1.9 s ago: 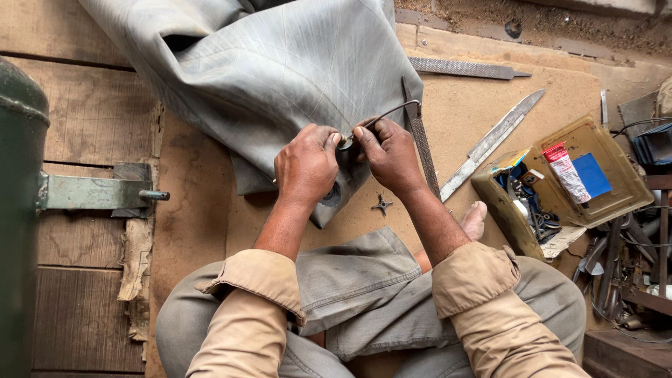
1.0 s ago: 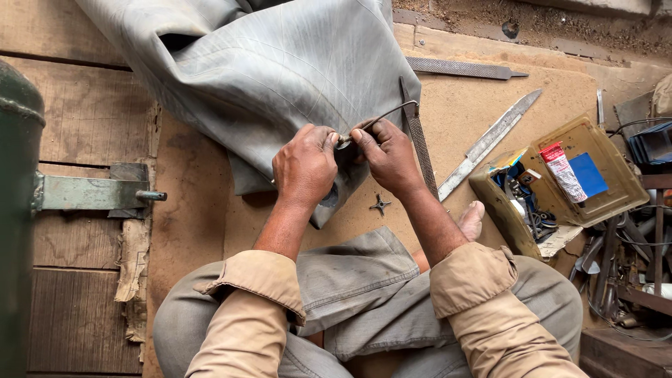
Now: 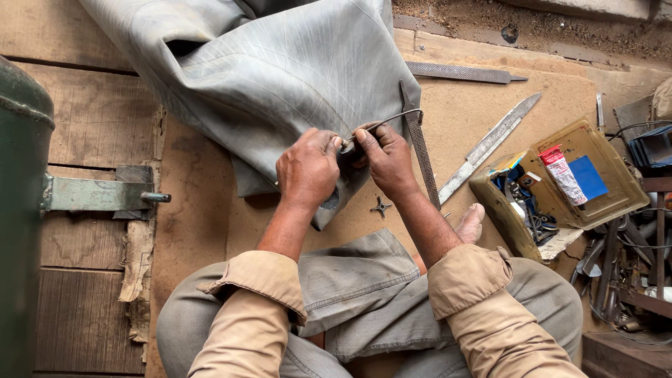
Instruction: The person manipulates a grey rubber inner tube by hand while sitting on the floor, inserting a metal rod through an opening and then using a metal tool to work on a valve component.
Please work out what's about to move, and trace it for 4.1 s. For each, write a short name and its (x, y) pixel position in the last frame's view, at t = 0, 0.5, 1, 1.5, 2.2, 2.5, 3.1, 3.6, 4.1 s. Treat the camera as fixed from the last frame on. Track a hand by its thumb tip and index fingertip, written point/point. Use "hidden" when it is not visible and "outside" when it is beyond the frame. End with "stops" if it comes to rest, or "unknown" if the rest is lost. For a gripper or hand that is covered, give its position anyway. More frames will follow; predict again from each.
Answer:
left hand: (336, 138)/(334, 141) (335, 140)/(333, 142) (335, 140)/(333, 142) (334, 140)/(333, 142) (336, 142)/(335, 143) (338, 149)/(335, 150) stops
right hand: (359, 134)/(355, 135) (358, 136)/(355, 137) (358, 136)/(355, 136) (356, 137)/(353, 137) (355, 137)/(353, 139) (353, 148)/(352, 149) (352, 142)/(352, 144) stops

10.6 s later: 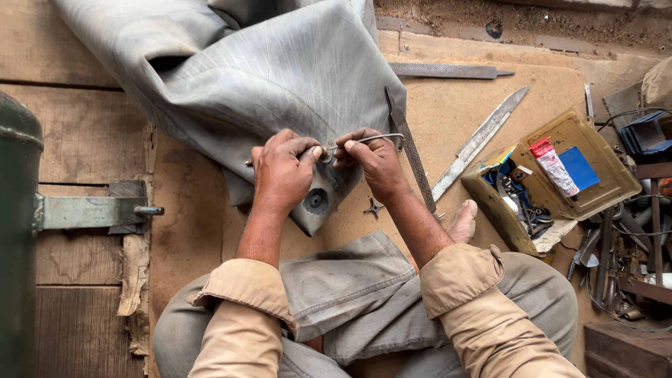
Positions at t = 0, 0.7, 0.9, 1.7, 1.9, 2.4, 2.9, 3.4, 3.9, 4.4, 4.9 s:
bent metal rod with hooked end: (370, 139) (367, 139) (367, 138) (368, 138) (368, 141) (369, 144) (365, 147) stops
long metal valve stem with round base: (319, 153) (319, 154) (318, 154) (322, 157) (311, 153) (295, 146) (293, 144) stops
left hand: (319, 149)/(318, 148) (319, 149)/(318, 149) (319, 149)/(318, 148) (323, 157)/(323, 154) (323, 152)/(313, 153) (298, 135)/(306, 150) (300, 139)/(303, 145) (300, 138)/(304, 144) (299, 132)/(303, 137) stops
right hand: (349, 143)/(341, 145) (349, 143)/(342, 145) (349, 143)/(341, 145) (350, 143)/(343, 146) (349, 145)/(342, 148) (349, 150)/(342, 151) (342, 155)/(339, 158) (341, 154)/(339, 157) (341, 153)/(340, 153) (338, 157)/(340, 155) (336, 157)/(340, 157)

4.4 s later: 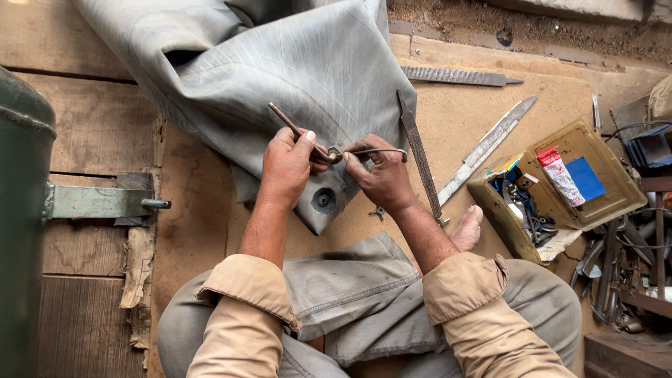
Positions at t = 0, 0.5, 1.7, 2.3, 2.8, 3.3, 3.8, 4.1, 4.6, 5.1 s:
long metal valve stem with round base: (303, 136) (302, 136) (300, 133) (300, 130) (307, 130) (309, 127) (309, 128) (309, 128) (314, 128) (320, 129)
left hand: (309, 130)/(313, 136) (309, 129)/(312, 135) (308, 131)/(312, 137) (307, 130)/(311, 135) (318, 132)/(319, 140) (320, 133)/(320, 137) (319, 133)/(319, 138) (319, 132)/(319, 137) (324, 135)/(322, 139) (329, 137)/(325, 141)

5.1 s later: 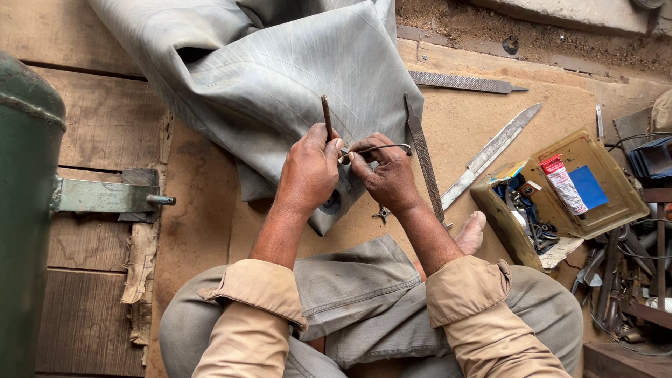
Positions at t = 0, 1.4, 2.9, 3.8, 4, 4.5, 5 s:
long metal valve stem with round base: (330, 130) (314, 129) (308, 130) stops
left hand: (338, 138)/(333, 143) (322, 131)/(325, 137) (318, 129)/(321, 136) stops

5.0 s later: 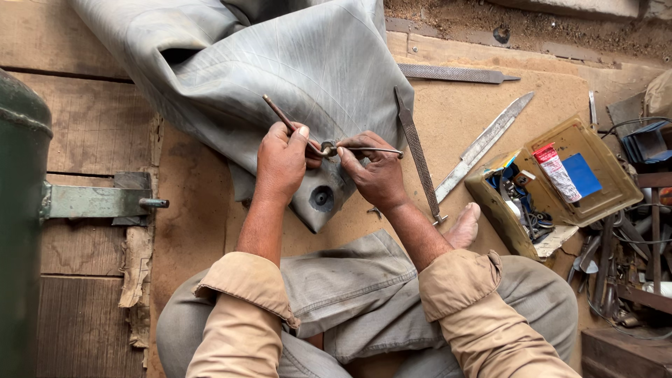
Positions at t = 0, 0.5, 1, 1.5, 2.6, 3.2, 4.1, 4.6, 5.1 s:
bent metal rod with hooked end: (370, 149) (369, 150) (369, 151) (368, 151) (370, 150) (370, 150) (360, 134) (354, 125) (382, 103)
left hand: (304, 127)/(307, 131) (303, 127)/(307, 130) (302, 128)/(306, 131) (304, 128)/(308, 132) (300, 129)/(303, 129) (301, 130)/(304, 129) (297, 128)/(301, 125) (290, 127)/(293, 126) (296, 129)/(301, 124)
right hand: (341, 151)/(341, 149) (341, 152)/(341, 150) (341, 152)/(341, 149) (341, 152)/(341, 150) (342, 153)/(342, 151) (342, 153)/(341, 153) (352, 155)/(354, 158) (347, 152)/(355, 164) (364, 136)/(355, 136)

